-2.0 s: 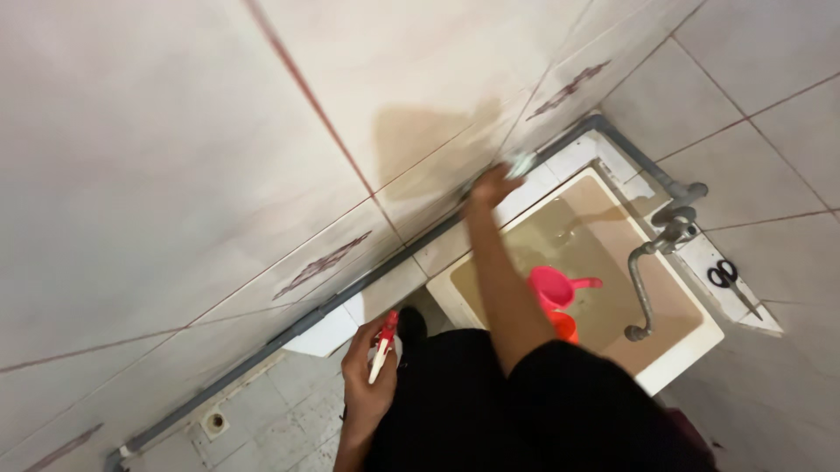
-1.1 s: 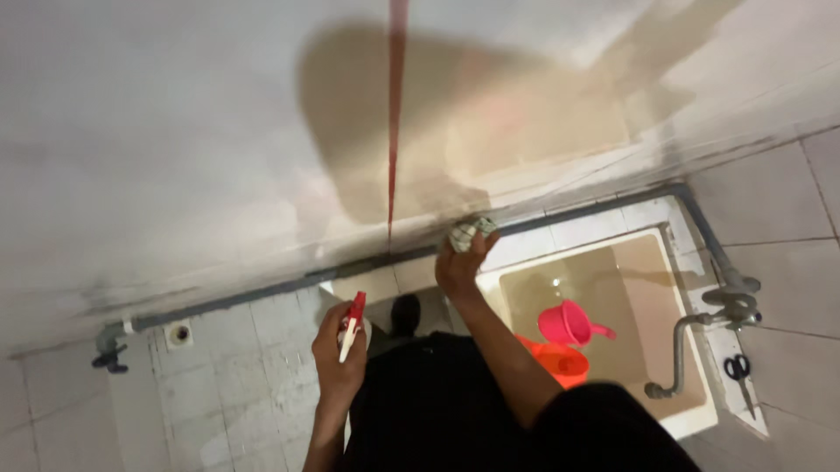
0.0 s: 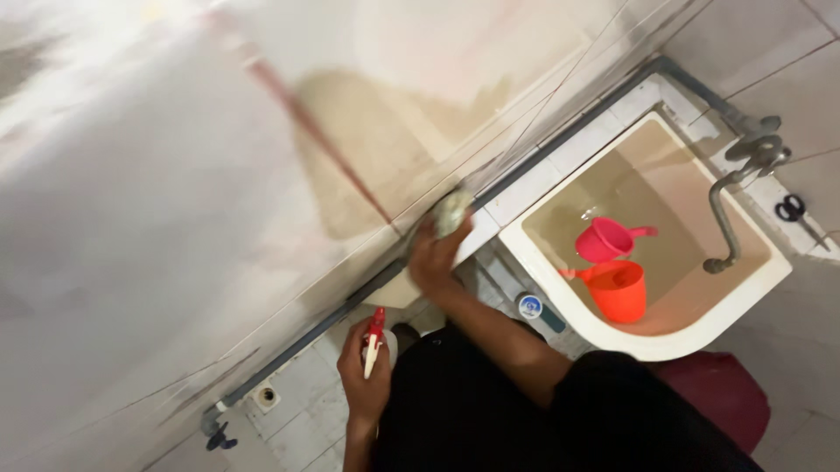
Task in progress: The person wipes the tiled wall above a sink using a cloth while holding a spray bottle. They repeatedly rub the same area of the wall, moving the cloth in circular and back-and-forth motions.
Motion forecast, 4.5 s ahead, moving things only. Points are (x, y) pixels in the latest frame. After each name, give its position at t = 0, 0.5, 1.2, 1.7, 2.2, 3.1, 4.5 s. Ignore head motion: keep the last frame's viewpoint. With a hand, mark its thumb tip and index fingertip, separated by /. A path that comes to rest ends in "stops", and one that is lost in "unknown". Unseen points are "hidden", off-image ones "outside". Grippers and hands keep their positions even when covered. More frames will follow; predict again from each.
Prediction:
green and white checked cloth: (450, 211) (487, 200) (396, 285) (327, 363) (349, 374) (464, 289) (622, 124)
spray bottle with red and white nozzle: (375, 344) (365, 343) (368, 375) (344, 450) outside outside (352, 358)
left hand: (380, 339)/(374, 317) (373, 341)/(368, 314) (374, 370)/(369, 348) (352, 446)/(339, 426) outside/(348, 461) outside (359, 359)/(352, 335)
right hand: (436, 213)/(467, 199) (474, 199)/(503, 187) (383, 288)/(395, 279) (334, 364)/(322, 369) (350, 374)/(328, 390) (455, 294)/(468, 281) (613, 122)/(629, 133)

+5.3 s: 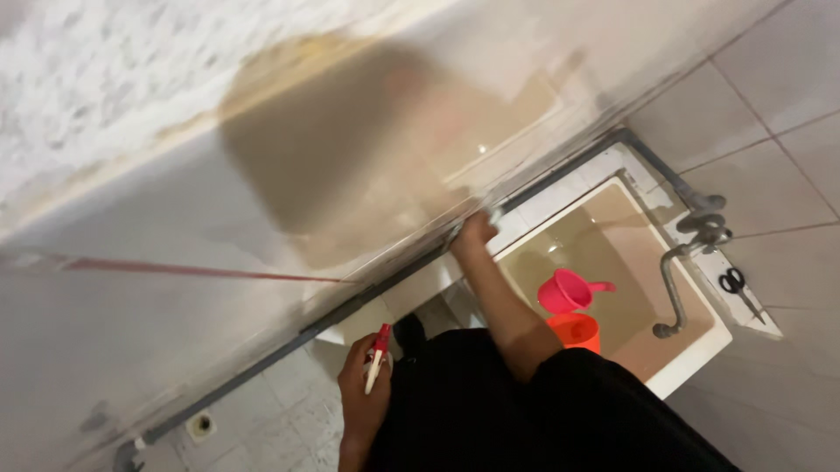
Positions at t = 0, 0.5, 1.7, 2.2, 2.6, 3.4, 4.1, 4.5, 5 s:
green and white checked cloth: (483, 219) (542, 170) (496, 202) (563, 158) (533, 178) (486, 161) outside outside outside
spray bottle with red and white nozzle: (377, 359) (367, 357) (380, 345) (358, 353) (402, 333) (374, 358) (351, 372) (345, 386) (334, 396)
left hand: (384, 354)/(379, 332) (374, 352)/(361, 333) (387, 343)/(377, 321) (365, 349)/(356, 324) (406, 317)/(412, 292) (376, 353)/(371, 331) (356, 371)/(344, 348) (354, 382)/(343, 358) (348, 384)/(339, 362)
right hand: (494, 204)/(493, 213) (544, 162)/(543, 175) (507, 174)/(490, 162) (555, 155)/(590, 147) (526, 176)/(542, 167) (527, 135)/(570, 118) outside outside outside

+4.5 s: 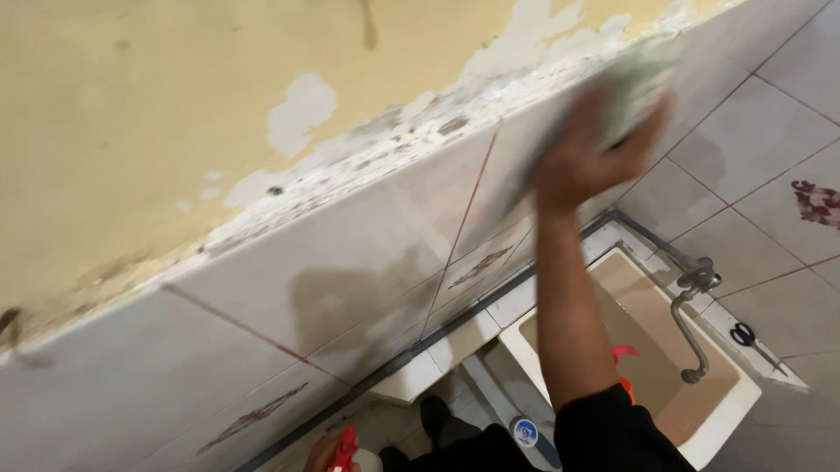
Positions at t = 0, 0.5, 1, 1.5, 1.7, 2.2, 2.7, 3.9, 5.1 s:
green and white checked cloth: (633, 87) (671, 56) (517, 169) (431, 207) (542, 156) (333, 267) (454, 219) (507, 250) (417, 295)
spray bottle with red and white nozzle: (349, 454) (337, 465) (351, 458) (356, 458) outside outside outside (382, 394) (373, 429)
left hand: (358, 448)/(347, 423) (352, 452)/(343, 428) (359, 448)/(352, 426) (359, 455)/(353, 434) (354, 464)/(346, 443) outside/(318, 449) (337, 465)/(331, 437) (390, 393)/(387, 371) (382, 415)/(370, 396)
right hand: (595, 100)/(640, 85) (636, 62)/(676, 47) (511, 165)/(541, 150) (408, 208)/(463, 186) (491, 163)/(518, 148) (289, 279)/(315, 271) (410, 221)/(452, 213) (502, 249)/(518, 237) (418, 303)/(422, 287)

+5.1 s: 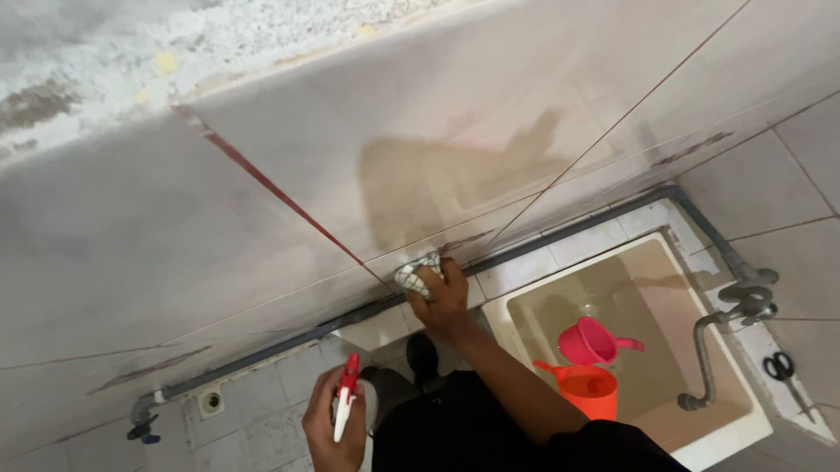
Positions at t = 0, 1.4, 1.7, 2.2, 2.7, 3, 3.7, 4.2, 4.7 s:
green and white checked cloth: (417, 274) (405, 299) (430, 284) (451, 284) (440, 297) (455, 291) (446, 311) (446, 309) (442, 302)
spray bottle with red and white nozzle: (346, 400) (359, 407) (357, 412) (355, 408) (381, 409) (390, 415) (380, 424) (400, 418) (413, 405)
left hand: (359, 388)/(350, 367) (371, 397)/(363, 377) (367, 401)/(362, 379) (364, 402)/(358, 379) (391, 400)/(387, 378) (401, 410)/(396, 387) (391, 417)/(388, 393) (411, 415)/(409, 390) (424, 396)/(423, 373)
right hand: (417, 282)/(425, 267) (400, 305)/(405, 295) (426, 287)/(434, 282) (447, 284)/(453, 281) (443, 289)/(452, 280) (458, 285)/(463, 278) (451, 285)/(454, 281) (450, 286)/(453, 284) (450, 279)/(451, 284)

